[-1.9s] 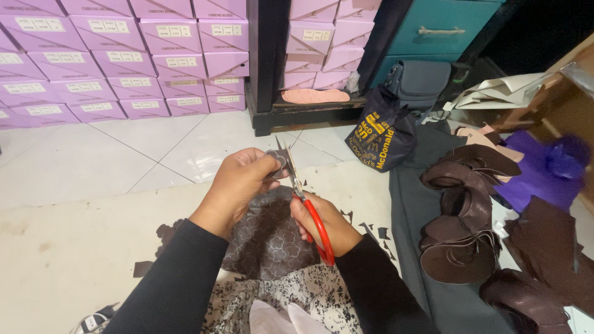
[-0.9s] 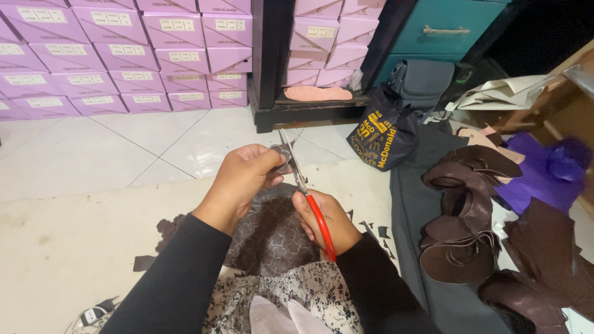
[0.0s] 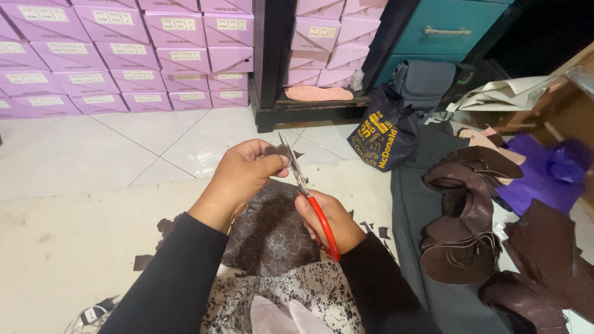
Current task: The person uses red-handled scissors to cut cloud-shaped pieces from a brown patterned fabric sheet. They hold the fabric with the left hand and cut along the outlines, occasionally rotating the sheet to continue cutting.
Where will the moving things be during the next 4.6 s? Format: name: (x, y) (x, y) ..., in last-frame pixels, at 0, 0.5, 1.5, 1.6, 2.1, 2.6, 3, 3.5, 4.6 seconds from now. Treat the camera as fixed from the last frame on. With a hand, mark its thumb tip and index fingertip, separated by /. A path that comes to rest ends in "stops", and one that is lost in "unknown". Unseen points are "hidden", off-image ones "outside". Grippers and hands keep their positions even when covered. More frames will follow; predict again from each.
small brown cloud-shaped fabric piece: (279, 156) (278, 155) (282, 161) (282, 162) (294, 169) stops

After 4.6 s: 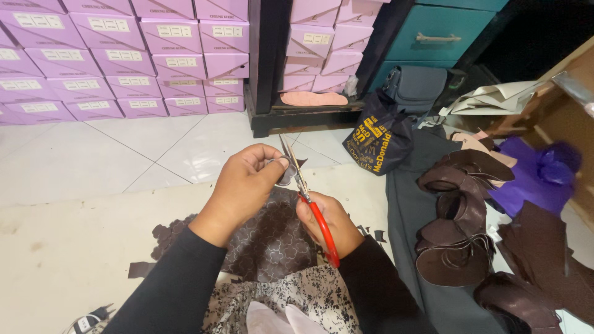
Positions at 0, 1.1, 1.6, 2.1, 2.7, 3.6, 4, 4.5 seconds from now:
red-handled scissors: (308, 199) (329, 186) (332, 191) (340, 198) (338, 203) (327, 209) (333, 208) (333, 213)
small brown cloud-shaped fabric piece: (287, 173) (194, 183) hidden hidden hidden hidden hidden hidden
brown patterned fabric sheet: (270, 242) (270, 242) (270, 242) (270, 242) (268, 237) (295, 236) (295, 234) (304, 228)
left hand: (284, 163)/(286, 164) (194, 172)/(195, 172) (181, 206)/(160, 195) (264, 269)/(229, 259) (260, 257)/(239, 244) (275, 247)/(270, 233) (277, 241)/(271, 229) (318, 244)/(309, 246)
right hand: (300, 203)/(301, 219) (325, 188)/(320, 210) (325, 193)/(320, 216) (331, 201)/(328, 227) (326, 208)/(327, 230) (313, 217)/(322, 234) (317, 215)/(326, 231) (319, 223)/(327, 239)

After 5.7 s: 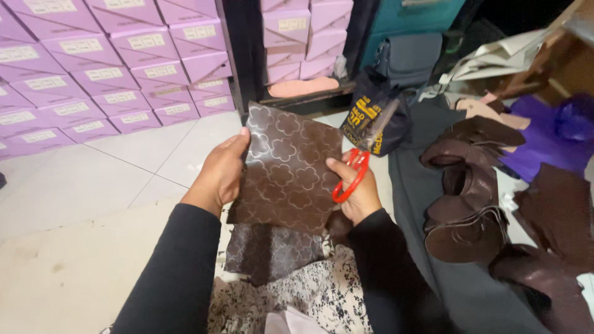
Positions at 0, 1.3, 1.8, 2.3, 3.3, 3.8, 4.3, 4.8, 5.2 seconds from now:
red-handled scissors: (363, 153) (356, 131) (361, 132) (356, 135) (325, 147) (279, 183) stops
brown patterned fabric sheet: (286, 170) (283, 169) (280, 166) (259, 146) (233, 96) (185, 109) (199, 109) stops
left hand: (251, 133)/(263, 136) (243, 148)/(256, 147) (257, 177)/(263, 175) (230, 147)/(245, 151) (252, 146)/(261, 148) (232, 136)/(242, 128) (241, 138)/(254, 131) (237, 142)/(239, 126) (237, 138)/(246, 128)
right hand: (332, 160)/(346, 159) (327, 149)/(337, 140) (330, 140)/(342, 137) (325, 141)/(336, 145) (293, 164)/(305, 157) (265, 195)/(266, 204) (272, 187)/(270, 201) (273, 186)/(274, 206) (273, 186)/(279, 211)

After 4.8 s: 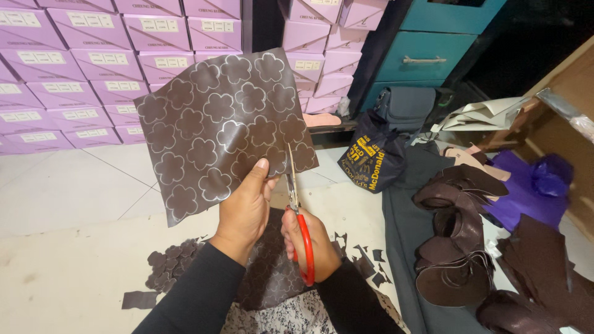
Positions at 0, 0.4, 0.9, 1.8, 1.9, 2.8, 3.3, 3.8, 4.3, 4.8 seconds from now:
red-handled scissors: (296, 209) (297, 208) (297, 207) (304, 203) (304, 204) (308, 202) (309, 201) (316, 201) (317, 200) (328, 199)
brown patterned fabric sheet: (226, 132) (224, 130) (227, 130) (243, 133) (242, 132) (251, 133) (250, 131) (263, 138) (261, 141) (269, 140)
left hand: (260, 166)/(262, 151) (260, 162)/(268, 154) (260, 162)/(270, 154) (266, 172)/(272, 166) (267, 170)/(272, 163) (277, 177)/(283, 178) (279, 174)/(288, 183) (289, 184)/(295, 194) (290, 186)/(297, 189) (297, 197)/(291, 180)
right hand: (288, 211)/(286, 231) (289, 210)/(290, 236) (287, 209)/(291, 232) (295, 206)/(298, 227) (294, 206)/(298, 228) (300, 205)/(302, 228) (299, 203)/(302, 228) (312, 198)/(302, 222) (310, 197)/(304, 223) (322, 198)/(312, 217)

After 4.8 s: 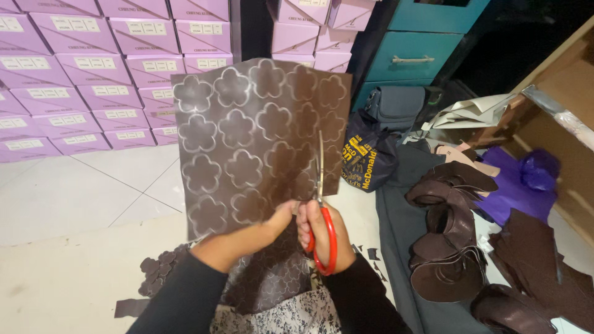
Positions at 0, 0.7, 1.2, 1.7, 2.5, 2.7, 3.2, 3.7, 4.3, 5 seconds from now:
red-handled scissors: (320, 201) (306, 208) (295, 217) (292, 219) (290, 219) (292, 219) (292, 219) (292, 217) (294, 215) (297, 212)
brown patterned fabric sheet: (260, 144) (258, 163) (246, 177) (247, 181) (249, 183) (255, 189) (255, 190) (255, 188) (257, 184) (265, 190)
left hand: (289, 200)/(283, 183) (249, 165)/(250, 155) (247, 180)/(248, 167) (246, 179)/(249, 169) (249, 177)/(250, 164) (255, 182)/(257, 167) (254, 183)/(256, 167) (253, 181)/(257, 166) (257, 174)/(261, 166) (265, 177)/(269, 168)
right hand: (314, 200)/(304, 220) (297, 210)/(302, 234) (287, 221)/(297, 243) (285, 223)/(294, 245) (283, 222)/(292, 249) (285, 220)/(291, 245) (285, 223)/(292, 247) (286, 219)/(292, 246) (286, 216)/(292, 243) (288, 213)/(287, 237)

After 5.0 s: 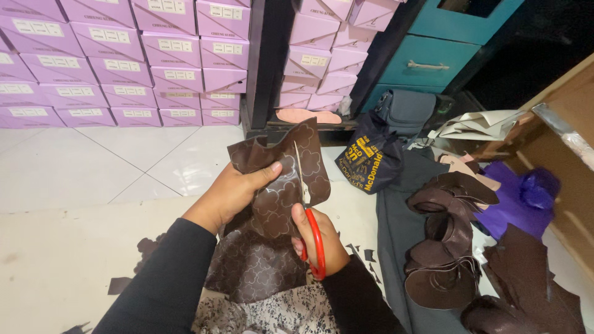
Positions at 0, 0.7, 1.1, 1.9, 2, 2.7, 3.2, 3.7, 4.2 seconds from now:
brown patterned fabric sheet: (277, 179) (276, 182) (277, 177) (277, 186) (277, 186) (276, 194) (277, 191) (276, 189) (277, 195)
left hand: (278, 166)/(282, 158) (278, 172)/(283, 161) (276, 162)/(283, 159) (277, 166)/(281, 155) (277, 166)/(281, 156) (277, 174)/(282, 163) (276, 168)/(280, 160) (275, 168)/(280, 161) (279, 175)/(283, 172)

